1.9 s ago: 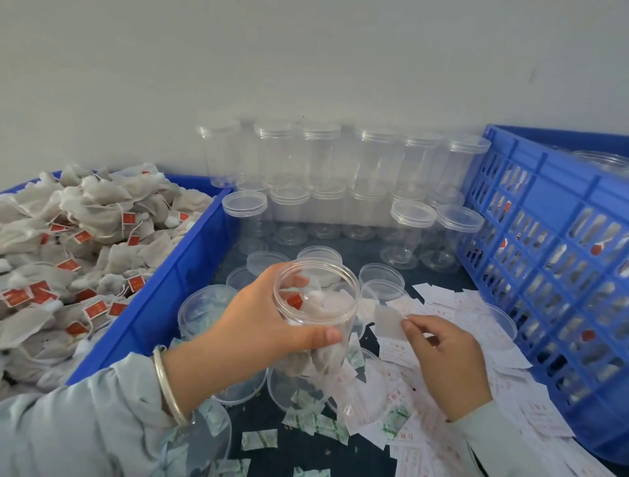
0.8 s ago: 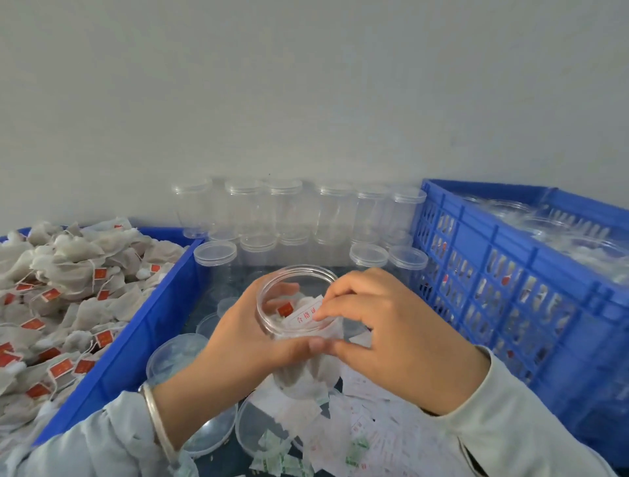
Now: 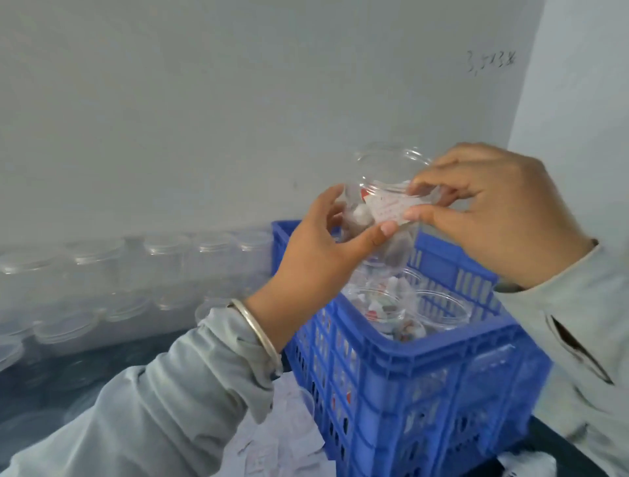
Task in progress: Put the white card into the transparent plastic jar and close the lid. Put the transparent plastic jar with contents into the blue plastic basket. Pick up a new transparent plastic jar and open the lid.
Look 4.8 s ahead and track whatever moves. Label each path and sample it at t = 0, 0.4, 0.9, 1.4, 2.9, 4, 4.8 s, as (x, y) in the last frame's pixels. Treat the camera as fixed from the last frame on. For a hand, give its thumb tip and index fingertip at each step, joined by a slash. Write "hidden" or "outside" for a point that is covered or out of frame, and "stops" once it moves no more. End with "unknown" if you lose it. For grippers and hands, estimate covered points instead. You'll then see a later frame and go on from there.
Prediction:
transparent plastic jar: (386, 207) (461, 244) (433, 276) hidden hidden hidden hidden
white card with red print: (391, 205) (459, 239) (430, 279) hidden hidden hidden hidden
left hand: (399, 227)/(357, 189) (400, 280)/(402, 289) (406, 287)/(403, 296) (403, 284)/(401, 293) outside outside outside
right hand: (403, 214)/(403, 195) (463, 239)/(464, 230) (434, 280)/(455, 277) (438, 291)/(428, 299) outside/(6, 362) outside outside/(48, 466)

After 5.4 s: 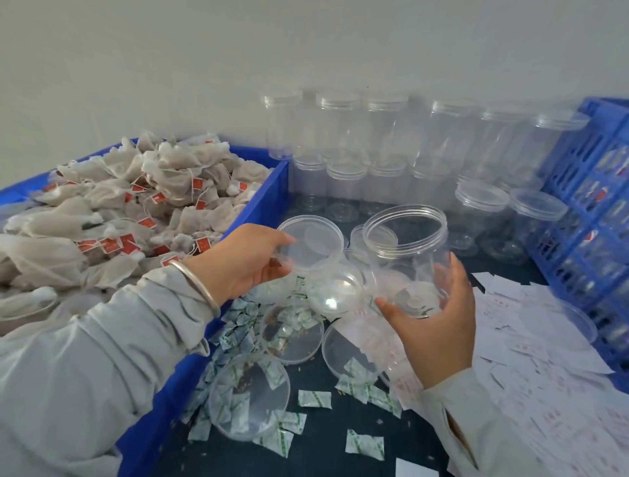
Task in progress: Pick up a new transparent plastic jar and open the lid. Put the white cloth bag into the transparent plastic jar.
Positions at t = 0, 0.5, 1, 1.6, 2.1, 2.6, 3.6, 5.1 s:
transparent plastic jar: (409, 264) (401, 264) (362, 276) (328, 300) (329, 300) (324, 301) (327, 300) (320, 310)
white cloth bag with red tag: hidden hidden hidden hidden (193, 184) (187, 179) (330, 330) (327, 334)
left hand: (291, 241)/(300, 245) (274, 202)/(276, 198) (189, 240)/(195, 229) (173, 249)/(158, 248) (182, 175)/(181, 174) (185, 175)/(179, 162) (195, 192)/(199, 190) (289, 249)/(301, 233)
right hand: (374, 303)/(444, 246) (360, 309)/(423, 245) (334, 330)/(371, 265) (301, 357)/(347, 274) (303, 355)/(347, 277) (305, 357)/(347, 276) (303, 360)/(345, 272) (293, 369)/(340, 279)

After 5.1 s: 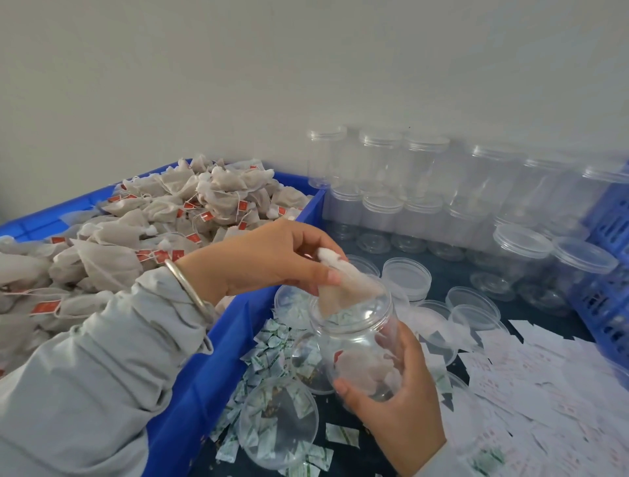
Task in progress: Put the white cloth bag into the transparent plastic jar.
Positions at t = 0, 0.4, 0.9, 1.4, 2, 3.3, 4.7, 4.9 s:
white cloth bag with red tag: (366, 370) (362, 379) (366, 377) (365, 379) (362, 381) (367, 383) hidden hidden
white cloth bag with red tag: (346, 286) (362, 356) (364, 355) (362, 357) (360, 360) (362, 364) stops
white cloth bag with red tag: hidden hidden hidden hidden (291, 236) (359, 321) (355, 339) (354, 343)
white cloth bag with red tag: hidden hidden hidden hidden hidden hidden (339, 296) (345, 314)
left hand: (339, 282)/(349, 266) (292, 216)/(292, 214) (208, 266)/(213, 267) (209, 283)/(205, 279) (292, 220)/(292, 215) (243, 274)/(251, 263) (322, 285)/(334, 277) (337, 291)/(343, 287)

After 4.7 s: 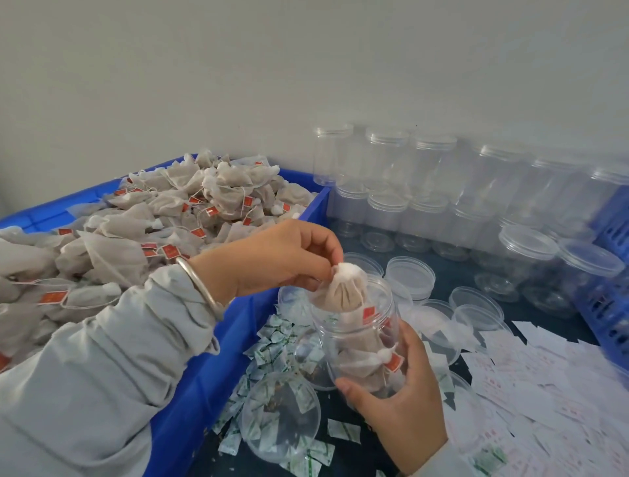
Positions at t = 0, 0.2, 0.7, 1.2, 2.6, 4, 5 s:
transparent plastic jar: (360, 337) (358, 337) (359, 339) (361, 338) (359, 339) (363, 339) (340, 272)
white cloth bag with red tag: (344, 292) (349, 311) (353, 329) (355, 327) (349, 349) hidden hidden
white cloth bag with red tag: hidden hidden hidden hidden (350, 293) (365, 338) (352, 268)
left hand: (327, 281)/(339, 273) (342, 287)/(348, 283) (242, 213)/(248, 212) (229, 272)/(244, 259) (336, 272)/(353, 269) (347, 315)/(338, 296) (368, 277)/(351, 232)
right hand: (329, 392)/(376, 317) (326, 399)/(374, 314) (329, 401)/(379, 315) (332, 401)/(380, 314) (327, 401)/(377, 315) (327, 398)/(387, 321) (336, 462)/(338, 451)

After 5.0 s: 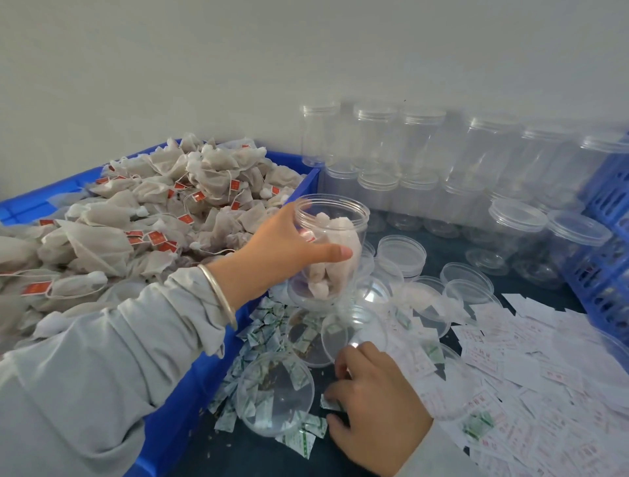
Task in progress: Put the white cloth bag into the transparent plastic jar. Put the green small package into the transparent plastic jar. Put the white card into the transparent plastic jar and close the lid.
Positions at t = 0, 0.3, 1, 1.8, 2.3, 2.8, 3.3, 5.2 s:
transparent plastic jar: (327, 251) (340, 254) (360, 270) (357, 277) (357, 280) (358, 278) (364, 271) outside
white cloth bag with red tag: (339, 246) (349, 254) (366, 272) (365, 276) (366, 275) hidden hidden hidden
small green packet: (330, 402) (333, 375) (353, 251) (353, 256) (353, 259) hidden hidden hidden
white card with red print: hidden hidden hidden (473, 342) (512, 294) (368, 256) (369, 250) outside
left hand: (355, 254)/(337, 210) (361, 276)/(342, 209) (375, 304)/(362, 223) (376, 309)/(362, 236) (380, 311)/(364, 233) (375, 311)/(370, 232) (393, 310)/(384, 222) outside
right hand: (329, 433)/(332, 423) (330, 391)/(336, 392) (419, 240)/(432, 205) (473, 356)/(471, 338) (534, 293)/(523, 285) (378, 245)/(374, 238) (387, 262)/(373, 237) outside

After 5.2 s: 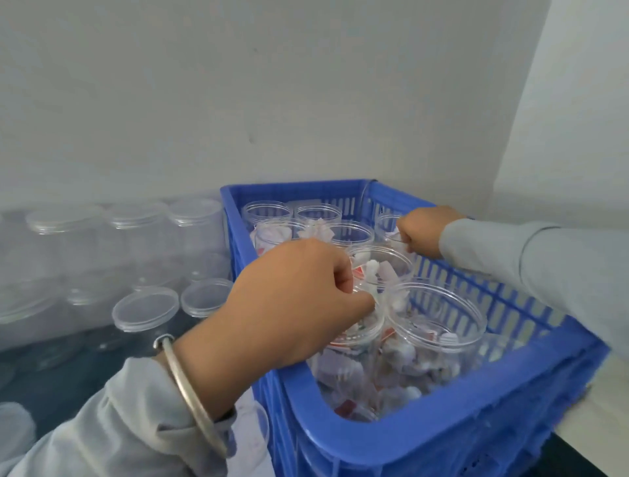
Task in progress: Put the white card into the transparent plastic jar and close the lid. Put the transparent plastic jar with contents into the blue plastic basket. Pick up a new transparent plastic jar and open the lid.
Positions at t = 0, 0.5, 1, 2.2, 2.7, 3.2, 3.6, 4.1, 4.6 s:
left hand: (365, 292)/(336, 300) (365, 287)/(337, 295) (340, 239)/(316, 265) outside outside unknown
right hand: (412, 239)/(408, 239) (390, 266)/(390, 265) (327, 140)/(308, 136) outside outside outside unknown

